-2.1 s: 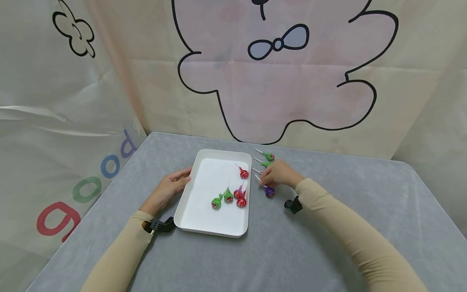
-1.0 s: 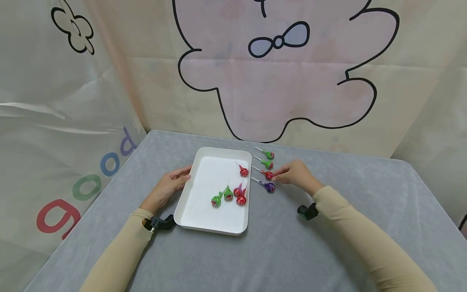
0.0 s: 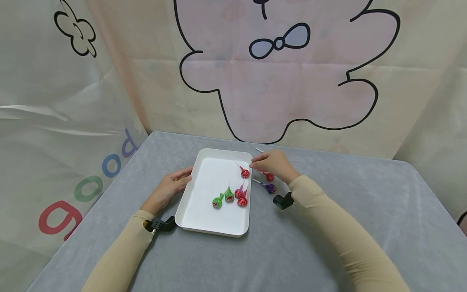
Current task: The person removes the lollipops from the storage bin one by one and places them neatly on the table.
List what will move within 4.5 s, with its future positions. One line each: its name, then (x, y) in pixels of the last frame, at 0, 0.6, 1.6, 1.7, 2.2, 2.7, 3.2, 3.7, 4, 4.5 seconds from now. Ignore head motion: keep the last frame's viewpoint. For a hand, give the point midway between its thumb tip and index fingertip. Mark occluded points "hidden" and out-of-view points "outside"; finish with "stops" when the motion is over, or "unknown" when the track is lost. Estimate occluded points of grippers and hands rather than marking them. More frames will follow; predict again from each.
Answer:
right hand: (254, 164) (240, 158) (241, 160) (241, 161) (238, 168) (238, 171) (238, 176) (235, 173) (234, 173) (242, 173)

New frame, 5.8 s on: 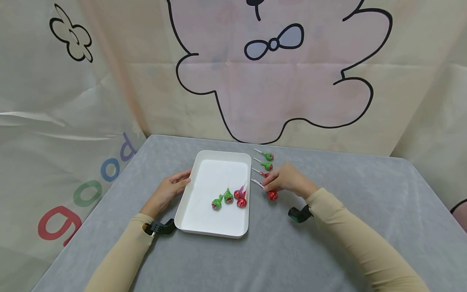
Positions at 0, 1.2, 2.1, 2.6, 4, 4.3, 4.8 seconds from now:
right hand: (266, 188) (264, 198) (261, 188) (247, 187) (231, 192) (232, 193) (227, 200)

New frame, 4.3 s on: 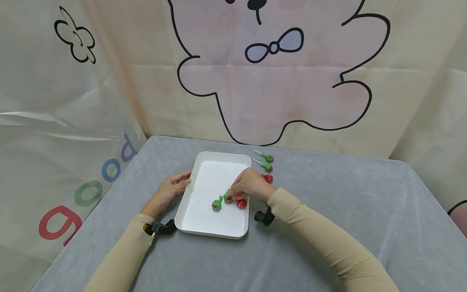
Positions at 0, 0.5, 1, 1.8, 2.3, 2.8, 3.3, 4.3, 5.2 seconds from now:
green lollipop: (228, 198) (225, 196) (222, 196) (220, 197) (223, 197) (230, 196) (245, 199) (266, 210) (268, 217)
right hand: (232, 194) (226, 200) (225, 202) (223, 203) (225, 202) (233, 200) (248, 202) (270, 214) (273, 220)

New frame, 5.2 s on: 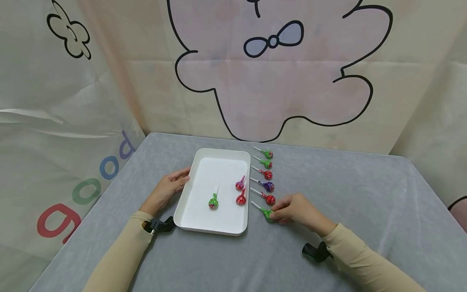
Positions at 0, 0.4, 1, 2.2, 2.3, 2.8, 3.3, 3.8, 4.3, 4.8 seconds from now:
right hand: (273, 217) (273, 217) (277, 207) (239, 189) (233, 189) (217, 193) (218, 197) (213, 203) stops

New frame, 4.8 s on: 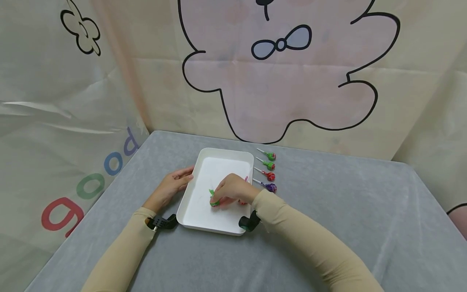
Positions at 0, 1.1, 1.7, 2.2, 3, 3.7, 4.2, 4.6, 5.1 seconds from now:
green lollipop: (215, 201) (253, 197) (269, 210) (273, 218) (272, 225) stops
right hand: (214, 202) (256, 197) (270, 211) (275, 221) (276, 227) (275, 224) (278, 212) (261, 187) (246, 175)

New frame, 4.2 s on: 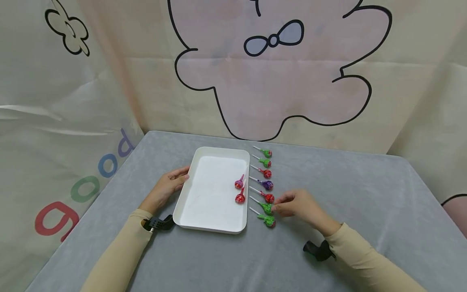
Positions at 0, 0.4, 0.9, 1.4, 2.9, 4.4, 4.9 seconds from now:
pink lollipop: (239, 183) (239, 183) (239, 183) (239, 183) (228, 188) (267, 216) (268, 231)
right hand: (274, 210) (256, 185) (241, 173) (239, 176) (229, 189) (266, 218) (268, 233)

